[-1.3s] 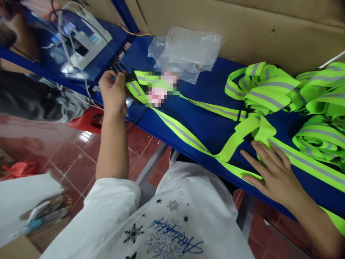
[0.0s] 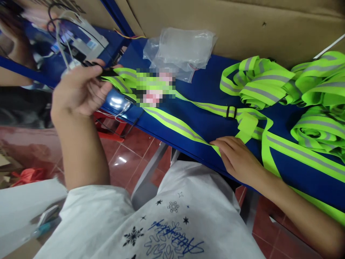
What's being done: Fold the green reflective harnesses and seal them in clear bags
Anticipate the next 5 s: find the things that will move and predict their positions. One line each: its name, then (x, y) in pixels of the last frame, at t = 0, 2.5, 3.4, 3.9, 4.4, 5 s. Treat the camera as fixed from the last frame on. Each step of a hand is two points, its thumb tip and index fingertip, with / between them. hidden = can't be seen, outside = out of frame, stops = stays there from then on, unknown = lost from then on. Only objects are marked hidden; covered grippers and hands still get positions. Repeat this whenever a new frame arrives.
green reflective harness: (243, 129) (243, 122) (246, 123) (218, 131) (221, 133) (231, 131)
left hand: (100, 61)/(103, 64) (124, 114)/(114, 89) (177, 122)/(163, 79) (167, 88)/(166, 86) unknown
right hand: (222, 151)/(210, 145) (223, 149)/(218, 134) (173, 119)/(182, 97) (187, 85)/(185, 82) (186, 87)/(183, 83) (187, 149)/(186, 128)

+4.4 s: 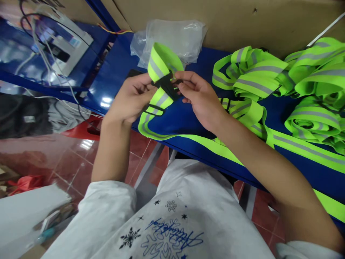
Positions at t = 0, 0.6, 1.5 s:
green reflective harness: (216, 129) (226, 127) (220, 124)
right hand: (176, 83)/(172, 80) (182, 147)/(179, 126) (193, 146)/(188, 131)

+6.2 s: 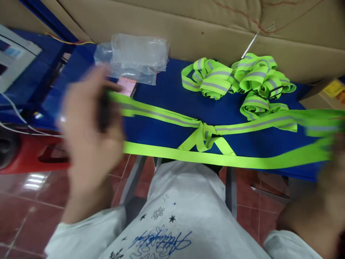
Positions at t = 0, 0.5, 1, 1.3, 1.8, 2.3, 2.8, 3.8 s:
green reflective harness: hidden (218, 138) (219, 141) (215, 140) (216, 142) (221, 125) (219, 125) (211, 129)

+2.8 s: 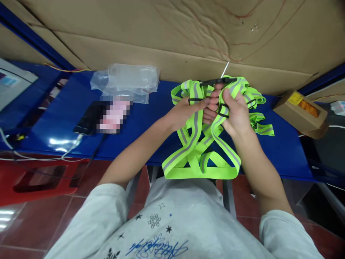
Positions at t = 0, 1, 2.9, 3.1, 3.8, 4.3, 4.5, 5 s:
green reflective harness: (205, 137) (199, 140) (214, 105) (214, 94) (209, 100) (208, 109) stops
left hand: (214, 101)/(215, 107) (214, 121)/(213, 112) (223, 53)/(235, 59) (225, 39)/(240, 48) (224, 58)/(222, 63) (232, 78)/(226, 60) (235, 85)/(231, 53) (228, 86)/(228, 57)
right hand: (223, 90)/(215, 94) (201, 104)/(200, 96) (300, 22)/(240, 32) (261, 37)/(230, 50) (231, 75)/(234, 33) (223, 76)/(233, 34) (221, 67)/(222, 36) (246, 69)/(224, 42)

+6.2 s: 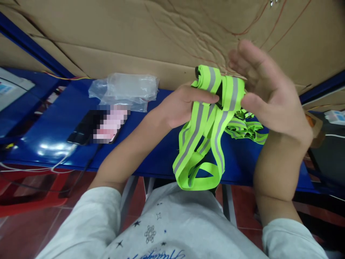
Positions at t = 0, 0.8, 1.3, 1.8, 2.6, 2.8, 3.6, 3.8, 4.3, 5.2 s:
green reflective harness: (209, 119) (217, 103) (213, 96) (216, 93) (215, 91) (218, 87) (210, 84) (218, 84) (215, 87) (197, 88)
left hand: (218, 99)/(228, 95) (223, 66)/(232, 96) (214, 99)/(222, 92) (220, 95)/(225, 96) (220, 96)/(221, 78) (222, 91)/(230, 86) (223, 90)/(229, 76) (224, 107)/(221, 79) (209, 97)/(214, 86) (202, 70)/(210, 70)
right hand: (232, 110)/(233, 50) (236, 86)/(238, 57) (249, 79)/(247, 36) (217, 89)/(231, 61) (218, 92)/(225, 71) (225, 85)/(236, 53) (233, 95)/(226, 66) (241, 82)/(239, 49) (211, 94)/(221, 66) (218, 88)/(212, 83)

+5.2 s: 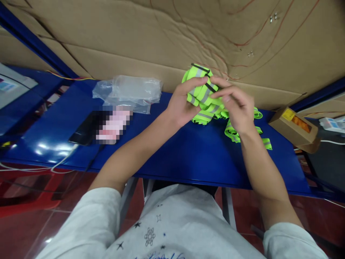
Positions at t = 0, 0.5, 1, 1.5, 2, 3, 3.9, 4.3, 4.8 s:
green reflective harness: (202, 94) (206, 132) (215, 125) (210, 130) (221, 131) (214, 148) (216, 147) (214, 147) (211, 143)
clear plastic bag: hidden hidden (131, 90) (165, 119) (180, 151) (178, 151) (181, 144) (182, 143) (182, 139)
left hand: (208, 77)/(215, 77) (212, 144)/(216, 114) (133, 85)/(122, 80) (172, 136)/(175, 128) (194, 170)/(197, 135) (202, 162)/(202, 135) (208, 158)/(220, 131) (208, 160)/(213, 132) (208, 148)/(219, 127)
right hand: (223, 95)/(217, 90) (214, 138)/(205, 121) (216, 123)/(216, 119) (214, 128)/(211, 121) (222, 131)/(221, 122) (213, 150)/(208, 136) (210, 146)/(214, 137) (209, 145)/(211, 139) (214, 141)/(217, 133)

